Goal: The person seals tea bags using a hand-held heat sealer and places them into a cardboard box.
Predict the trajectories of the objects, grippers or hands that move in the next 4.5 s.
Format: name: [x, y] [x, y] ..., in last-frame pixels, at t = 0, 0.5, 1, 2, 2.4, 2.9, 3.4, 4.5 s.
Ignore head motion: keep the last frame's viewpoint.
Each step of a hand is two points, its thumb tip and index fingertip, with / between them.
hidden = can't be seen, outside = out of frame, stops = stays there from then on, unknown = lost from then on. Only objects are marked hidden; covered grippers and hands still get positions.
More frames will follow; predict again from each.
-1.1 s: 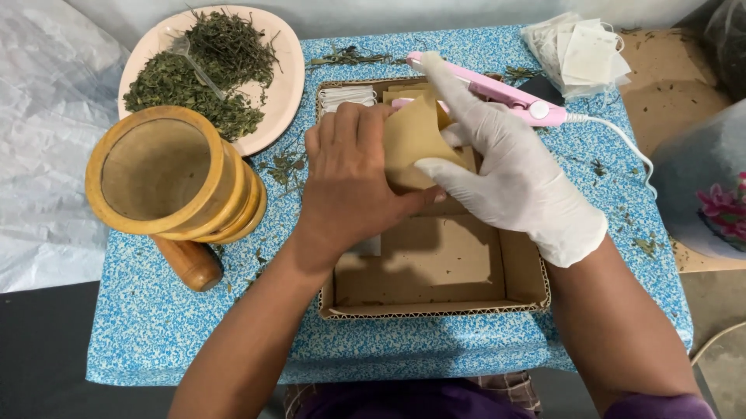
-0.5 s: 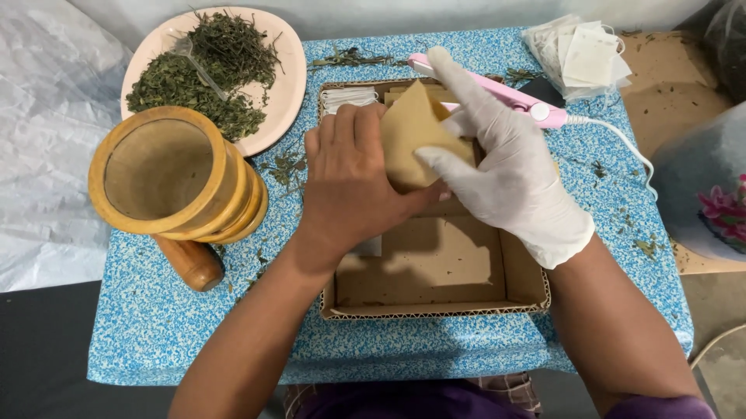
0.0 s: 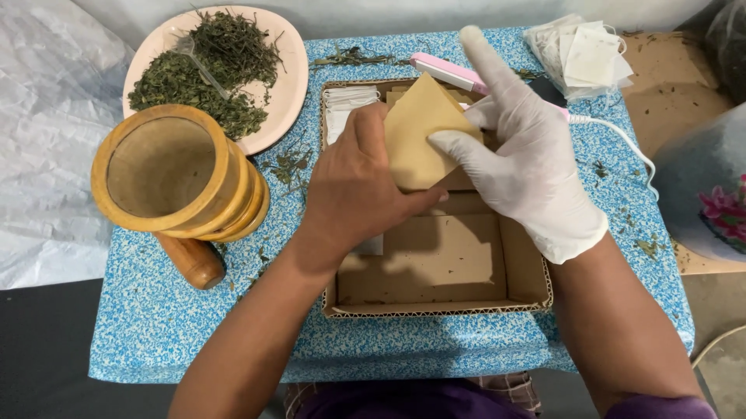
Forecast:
brown kraft paper pouch: [424, 135] [428, 135] [427, 137] [422, 143] [423, 148] [439, 157] [438, 147] [420, 165]
left hand: [450, 191]/[384, 116] [447, 198]/[391, 119] [453, 202]/[397, 125] [458, 196]/[400, 102] [464, 201]/[398, 115] [447, 182]/[425, 117] [435, 184]/[423, 123] [422, 173]/[422, 138]
right hand: [438, 135]/[475, 36] [455, 129]/[467, 39] [451, 139]/[453, 50] [427, 162]/[459, 65] [510, 97]/[502, 48] [473, 142]/[439, 67] [445, 150]/[465, 63] [421, 174]/[399, 111]

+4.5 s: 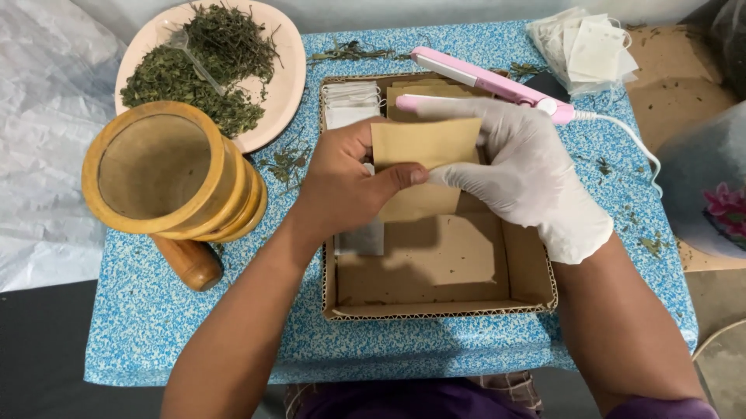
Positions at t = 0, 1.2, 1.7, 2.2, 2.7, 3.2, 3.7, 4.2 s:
brown kraft paper pouch: [423, 163] [440, 166] [439, 140] [421, 139] [418, 137] [409, 138] [406, 138] [411, 147]
pink hand-held heat sealer: [493, 88] [493, 88] [493, 88] [493, 88] [487, 92] [486, 132] [449, 132] [459, 128]
left hand: [425, 172]/[424, 135] [442, 184]/[438, 180] [457, 196]/[414, 143] [460, 185]/[395, 86] [453, 182]/[391, 86] [451, 175]/[393, 91] [451, 177]/[388, 88] [418, 147]/[396, 77]
right hand: [424, 173]/[401, 107] [451, 145]/[442, 96] [459, 113]/[461, 101] [444, 158]/[432, 124] [453, 122]/[450, 64] [460, 172]/[440, 106] [429, 170]/[430, 96] [443, 148]/[435, 103]

